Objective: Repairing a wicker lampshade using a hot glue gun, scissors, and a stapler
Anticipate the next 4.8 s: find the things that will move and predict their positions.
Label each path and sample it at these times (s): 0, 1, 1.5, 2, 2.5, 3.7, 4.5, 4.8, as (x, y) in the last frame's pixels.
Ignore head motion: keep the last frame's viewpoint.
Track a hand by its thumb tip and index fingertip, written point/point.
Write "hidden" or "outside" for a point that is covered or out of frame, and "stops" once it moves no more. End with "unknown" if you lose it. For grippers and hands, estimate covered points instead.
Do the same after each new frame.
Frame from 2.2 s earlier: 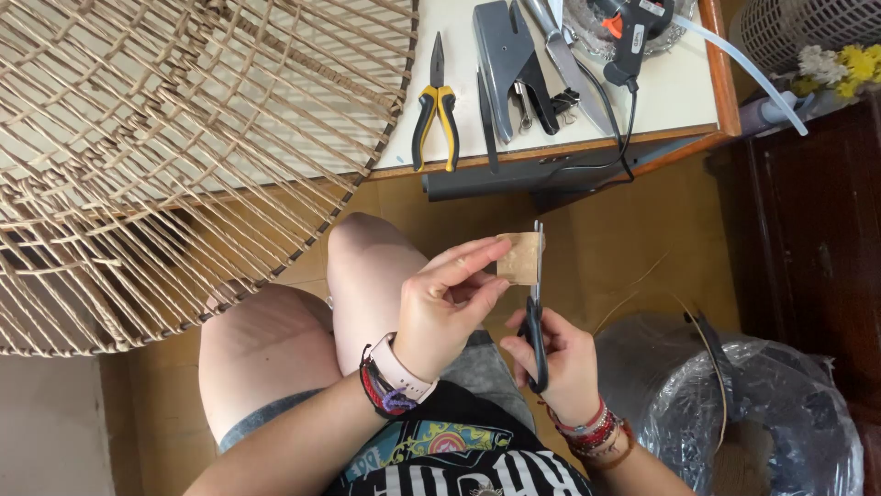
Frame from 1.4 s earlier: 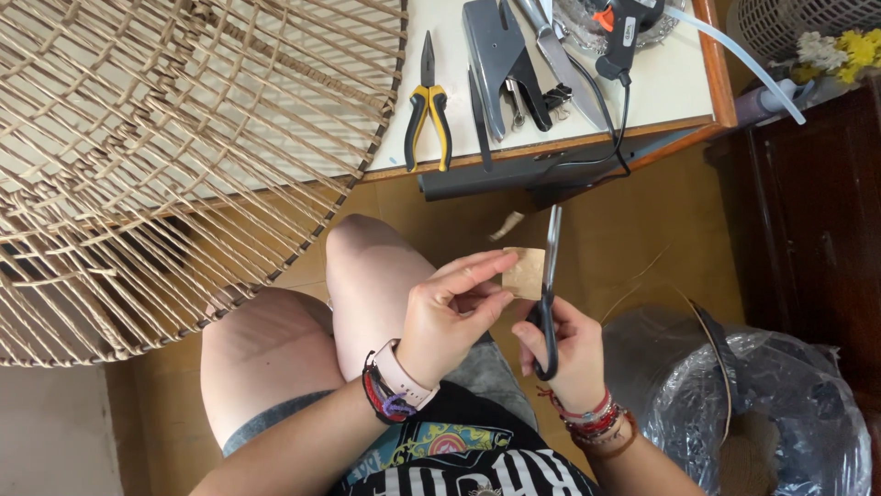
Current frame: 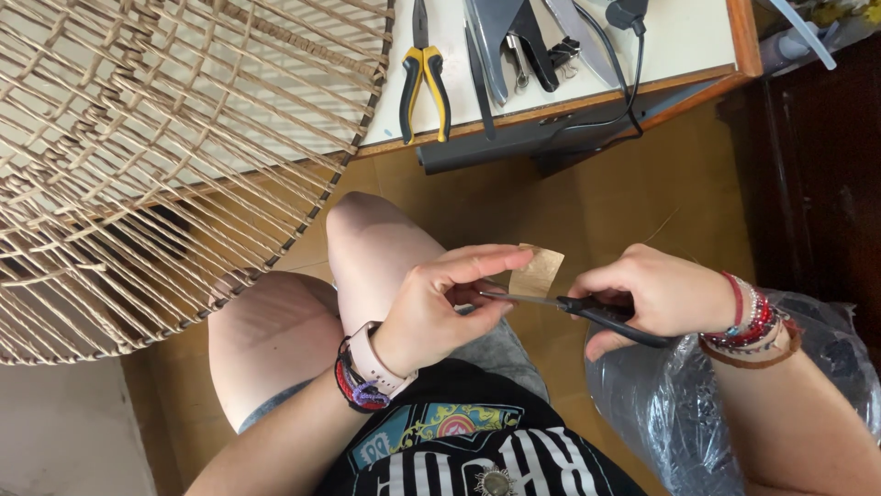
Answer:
black-handled scissors: (571, 306) (611, 305) (582, 297) (576, 294) (576, 290) (630, 181) (606, 244) (604, 246)
small brown paper piece: (537, 273) (527, 273) (534, 285) (533, 286) (527, 299) (540, 49) (560, 224) (559, 229)
small brown paper piece: hidden hidden hidden hidden (536, 266) (497, 4) stops
left hand: (506, 303)/(529, 258) (505, 294)/(517, 260) (508, 306)/(522, 269) (511, 306)/(524, 267) (507, 302)/(519, 261) (517, 47)/(525, 29) (543, 223)/(527, 137) (542, 223)/(531, 141)
right hand: (588, 363)/(572, 311) (632, 368)/(611, 326) (604, 360)/(592, 314) (599, 353)/(590, 309) (590, 339)/(591, 305) (634, 228)/(619, 201) (611, 304)/(595, 256) (611, 304)/(598, 260)

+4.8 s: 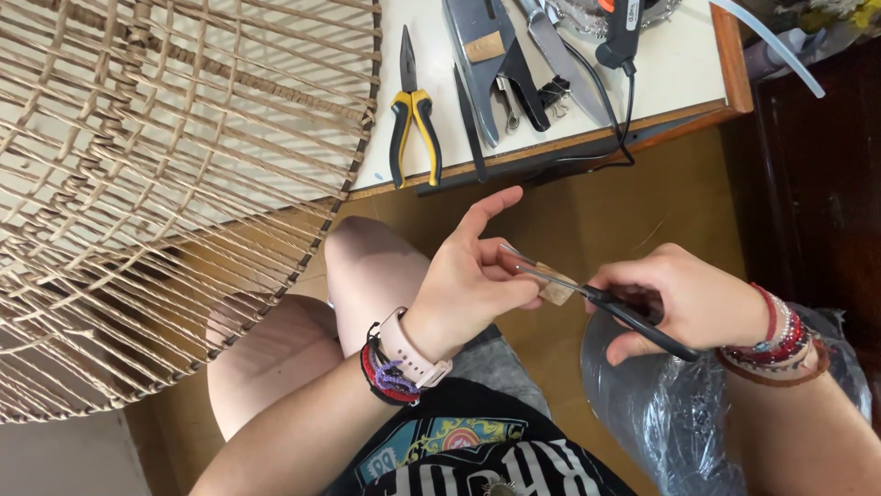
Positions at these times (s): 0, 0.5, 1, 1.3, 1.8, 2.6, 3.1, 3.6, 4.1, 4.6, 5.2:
black-handled scissors: (599, 296) (592, 292) (606, 248) (598, 170) (554, 51) stops
small brown paper piece: (553, 285) (558, 288) (514, 183) (478, 33) (459, 29) stops
long tan wicker cord: hidden hidden hidden hidden (710, 334) (710, 334) (708, 342) (559, 345) (589, 341) (597, 328) (601, 297)
left hand: (536, 286)/(523, 198) (544, 276)/(528, 195) (497, 167)/(480, 156) (456, 21)/(445, 20) (540, 126)/(554, 107) (685, 378)/(701, 376) (650, 367)/(660, 362) (550, 339)/(537, 336) (580, 336)/(570, 332) (555, 320)/(551, 316) (476, 265)/(459, 268)
right hand: (607, 363)/(593, 313) (600, 351)/(595, 313) (598, 309)/(590, 264) (613, 215)/(609, 169) (571, 70)/(577, 54) (704, 368)/(724, 364) (697, 374)/(709, 374) (570, 356)/(569, 356) (608, 352)/(617, 357) (658, 360)/(663, 362) (771, 369)/(784, 376)

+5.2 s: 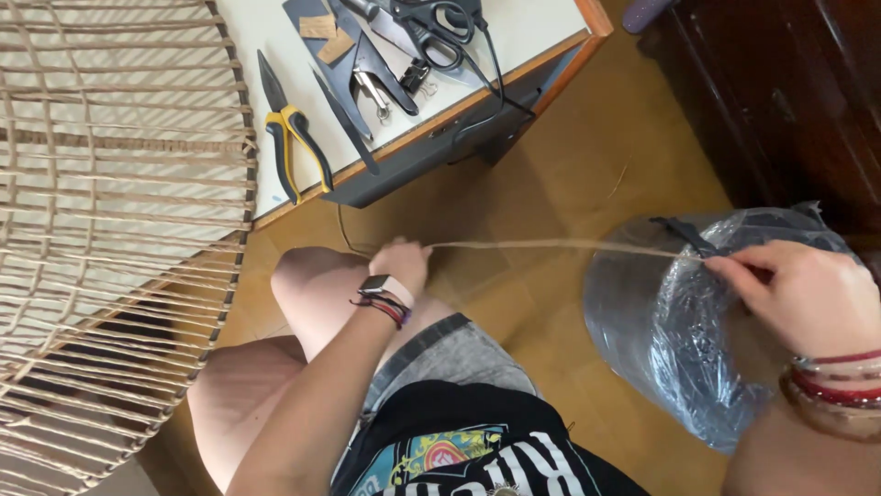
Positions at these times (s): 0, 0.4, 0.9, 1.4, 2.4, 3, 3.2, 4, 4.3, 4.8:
black-handled scissors: (420, 21) (420, 21) (420, 21) (420, 21) (420, 21) (420, 21) (420, 21) (420, 21) (404, 29) (502, 199)
long tan wicker cord: (551, 244) (551, 245) (549, 243) (545, 238) (549, 277) (445, 247) (434, 267) (414, 217) (404, 206) (453, 207)
left hand: (430, 248)/(417, 256) (442, 254)/(431, 269) (425, 255)/(410, 262) (430, 252)/(428, 243) (531, 291)/(532, 261) (385, 277)/(374, 285) (348, 294)/(356, 274) (387, 226)/(393, 241) (371, 217)/(384, 230) (423, 216)/(432, 224)
right hand: (712, 263)/(730, 266) (686, 258)/(698, 255) (699, 253)/(711, 253) (668, 264)/(680, 260) (551, 283)/(569, 286) (501, 250)/(518, 258) (477, 260)/(494, 262) (448, 84)/(434, 59) (437, 55)/(426, 9) (503, 232)/(502, 197)

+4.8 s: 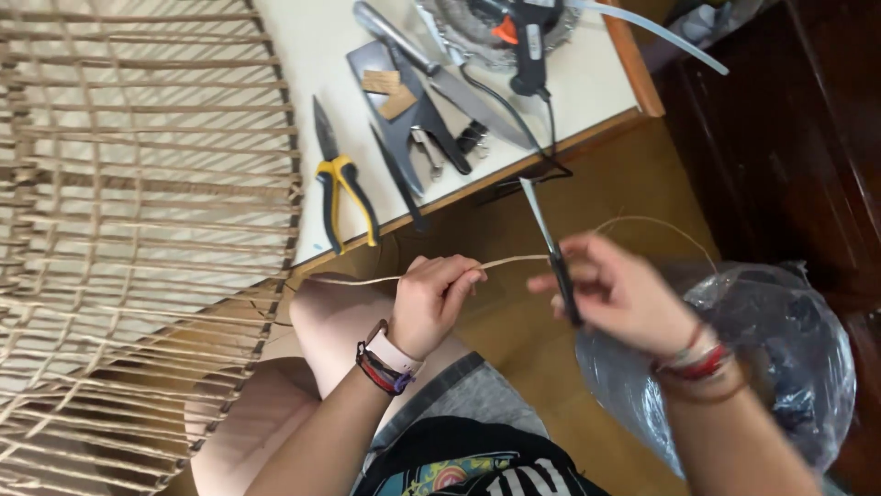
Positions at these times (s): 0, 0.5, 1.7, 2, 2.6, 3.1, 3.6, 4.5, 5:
black-handled scissors: (556, 259) (679, 251) (686, 268) (662, 273) (611, 294) (556, 335) (546, 297) (456, 87) (456, 87)
long tan wicker cord: (502, 260) (568, 302) (548, 305) (560, 297) (529, 297) (527, 312) (493, 296) (344, 318) (223, 493)
yellow and black needle-nose pliers: (335, 168) (335, 168) (335, 168) (335, 168) (335, 168) (335, 168) (335, 168) (339, 172) (352, 199)
left hand: (479, 272)/(484, 279) (533, 331)/(534, 314) (478, 319)/(485, 315) (542, 312)/(542, 312) (517, 307)/(526, 309) (529, 314)/(530, 316) (493, 300)/(497, 297) (337, 338)/(356, 330) outside
right hand: (556, 294)/(555, 256) (628, 262)/(644, 243) (628, 274)/(649, 259) (608, 278)/(628, 266) (589, 334)/(585, 301) (550, 371)/(534, 344) (528, 339)/(534, 290) (341, 261)/(337, 175) (358, 283)/(342, 243)

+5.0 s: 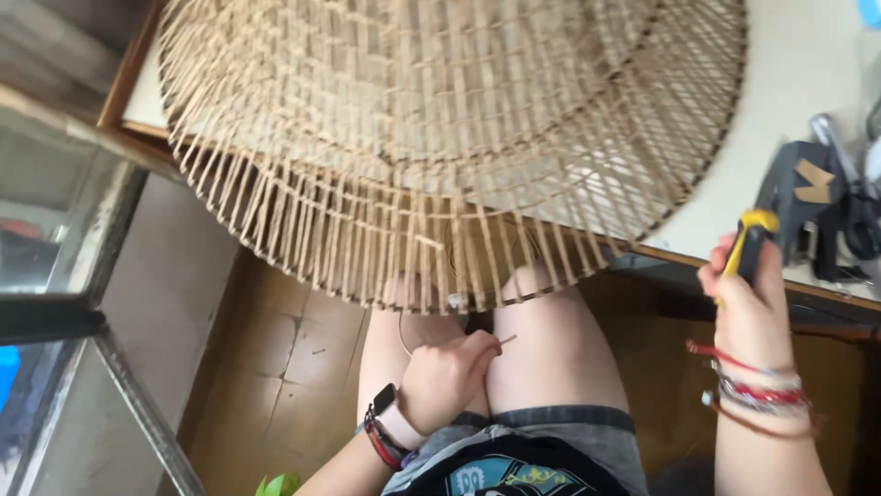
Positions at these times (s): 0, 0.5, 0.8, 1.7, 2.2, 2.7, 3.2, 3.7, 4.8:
long tan wicker cord: (504, 342) (469, 340) (476, 351) (468, 334) (457, 324) (451, 314) (415, 281) (423, 274) (437, 273)
yellow and black needle-nose pliers: (757, 223) (566, 354) (548, 358) (531, 344) (523, 336) (515, 333) (517, 307) (495, 288) (537, 280)
left hand: (497, 350)/(495, 347) (460, 355)/(477, 354) (473, 357)/(484, 364) (460, 338)/(463, 339) (450, 337)/(459, 327) (442, 317)/(441, 323) (406, 293)/(421, 290) (413, 284)/(422, 288) (428, 283)/(438, 285)
right hand: (710, 280)/(719, 246) (586, 387)/(555, 336) (573, 381)/(549, 344) (546, 361)/(535, 332) (532, 358)/(520, 327) (532, 346)/(521, 326) (525, 338)/(520, 311) (504, 317)/(510, 298) (538, 311)/(544, 282)

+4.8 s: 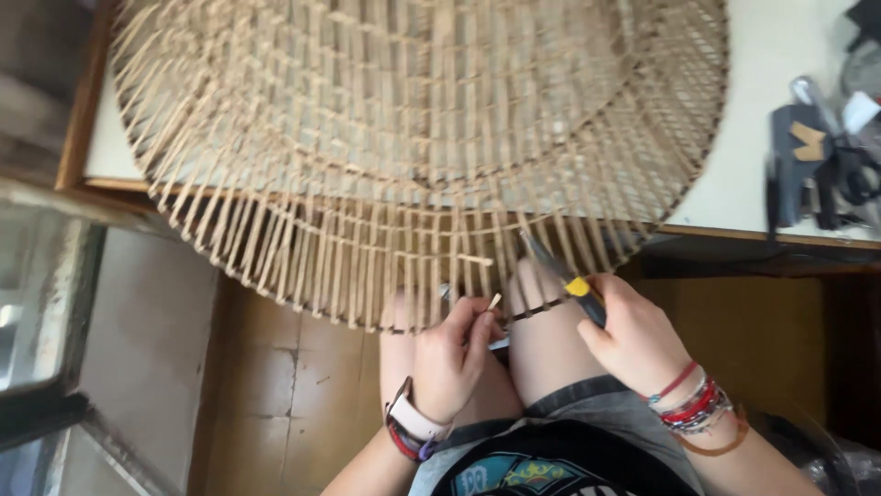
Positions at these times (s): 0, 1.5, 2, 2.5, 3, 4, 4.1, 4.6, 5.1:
long tan wicker cord: (493, 303) (774, 219) (793, 235) (831, 241) (799, 240) (801, 243) (799, 244) (852, 267) outside
yellow and black needle-nose pliers: (578, 287) (731, 168) stops
black and orange hot glue gun: hidden outside outside outside outside outside outside (853, 264) (748, 260)
left hand: (488, 316)/(496, 315) (776, 223)/(768, 233) (791, 241)/(788, 241) (818, 250)/(809, 256) (785, 256)/(781, 269) (785, 257)/(784, 269) (785, 258)/(783, 270) (863, 277)/(850, 254) outside
right hand: (588, 318)/(585, 287) outside outside outside outside outside outside (866, 288)/(868, 265) (791, 303)/(782, 256)

